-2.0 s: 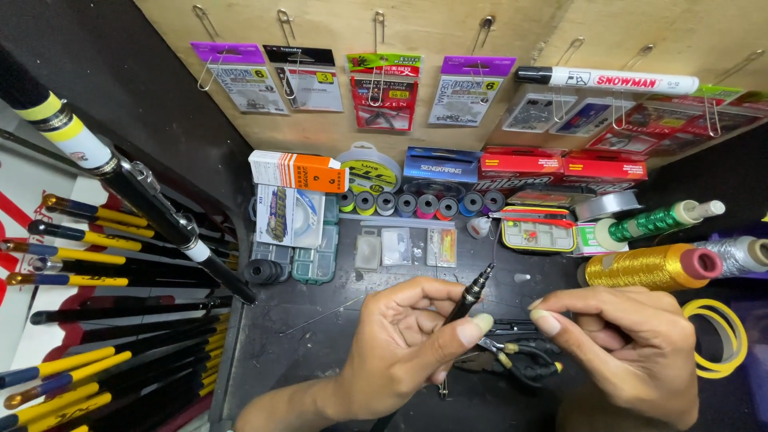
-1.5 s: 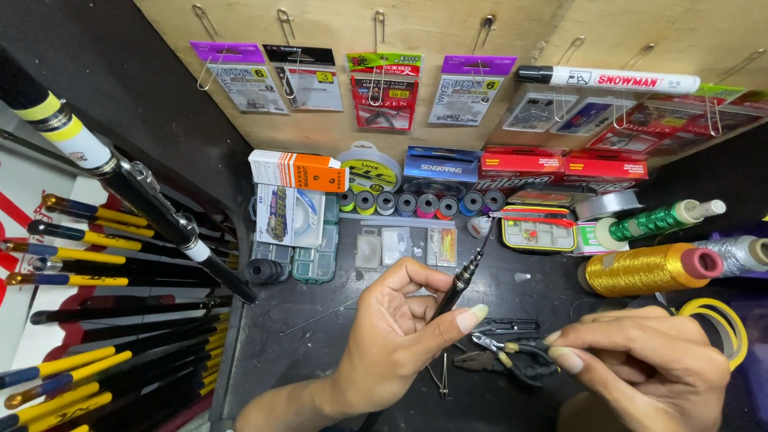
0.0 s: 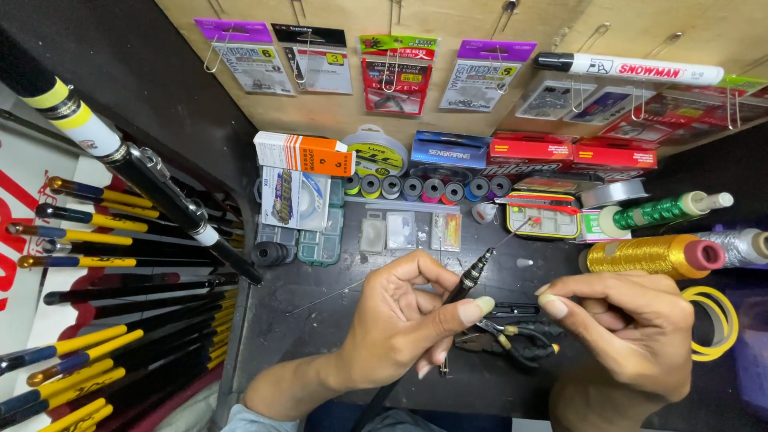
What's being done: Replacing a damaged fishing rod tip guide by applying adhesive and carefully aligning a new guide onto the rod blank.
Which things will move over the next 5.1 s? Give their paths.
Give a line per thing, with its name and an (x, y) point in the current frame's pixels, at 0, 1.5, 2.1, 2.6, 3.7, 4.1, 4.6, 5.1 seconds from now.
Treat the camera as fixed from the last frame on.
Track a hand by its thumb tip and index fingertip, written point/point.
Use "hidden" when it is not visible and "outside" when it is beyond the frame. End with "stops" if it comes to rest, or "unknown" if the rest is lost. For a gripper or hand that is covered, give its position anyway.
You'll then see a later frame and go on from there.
left hand: (479, 310)/(454, 293) (471, 303)/(441, 287) (464, 299)/(441, 286) (474, 312)/(451, 289) (463, 304)/(478, 304) (470, 309)/(466, 309) (471, 313)/(457, 306) (475, 316)/(454, 300)
right hand: (544, 298)/(546, 294) (549, 306)/(553, 299) (557, 311)/(560, 303) (548, 302)/(549, 294) stops

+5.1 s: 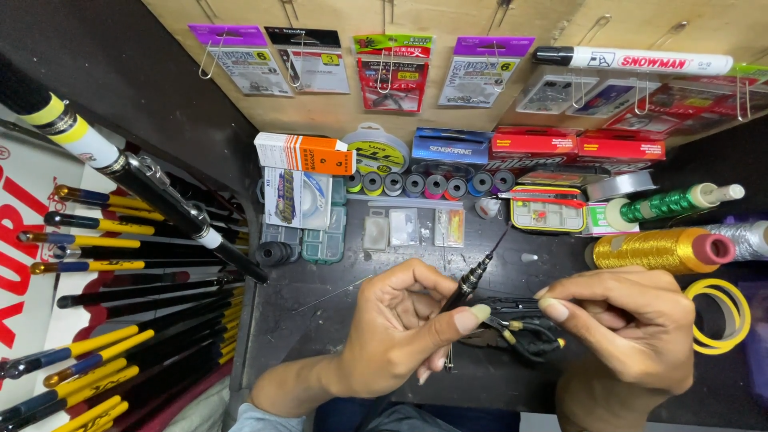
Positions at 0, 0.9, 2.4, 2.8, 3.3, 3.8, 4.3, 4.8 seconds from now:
left hand: (473, 318)/(452, 302) (470, 317)/(472, 307) (469, 321)/(473, 311) (474, 321)/(464, 313) (485, 325)/(461, 304) (481, 319)/(454, 294) (476, 317)/(453, 276) (473, 314)/(468, 287)
right hand: (544, 303)/(545, 295) (541, 304)/(544, 297) (535, 309)/(539, 301) (538, 307)/(541, 300) (538, 308)/(542, 303) (546, 340)/(546, 327) (543, 318)/(549, 312) (536, 316)/(541, 308)

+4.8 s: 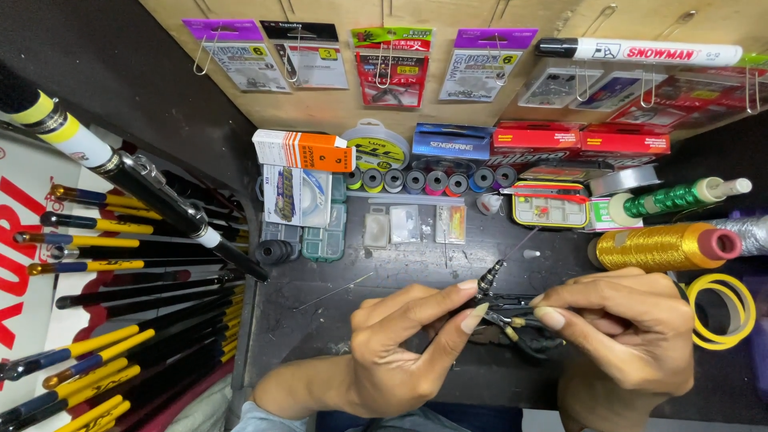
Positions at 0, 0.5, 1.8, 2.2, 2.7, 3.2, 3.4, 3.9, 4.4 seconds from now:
black telescopic fishing rod: (469, 304) (475, 306) (465, 308) (451, 309) (449, 307) (464, 311) (465, 311) (470, 306) (465, 313)
left hand: (474, 313)/(469, 285) (472, 320)/(478, 287) (469, 324)/(472, 310) (477, 322)/(457, 296) (477, 322)/(450, 300) (480, 329)/(485, 295) (485, 328)/(472, 277) (477, 323)/(483, 283) (486, 333)/(470, 297)
right hand: (539, 314)/(544, 306) (544, 310)/(547, 303) (544, 311)/(547, 302) (550, 321)/(556, 313) (557, 320)/(559, 312) (545, 313)/(550, 305) stops

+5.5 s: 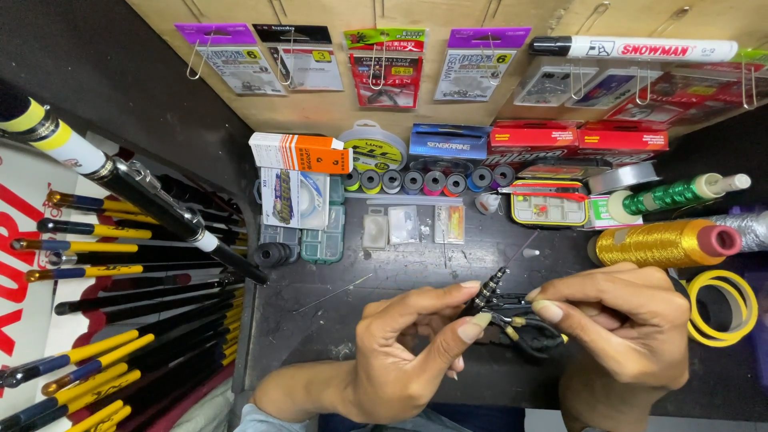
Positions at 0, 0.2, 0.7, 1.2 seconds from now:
left hand: (476, 327)/(472, 290) (478, 332)/(477, 292) (482, 328)/(474, 296) (460, 321)/(469, 279)
right hand: (536, 306)/(538, 296) (539, 292)/(527, 283) (549, 280)/(530, 293) (514, 348)/(511, 340)

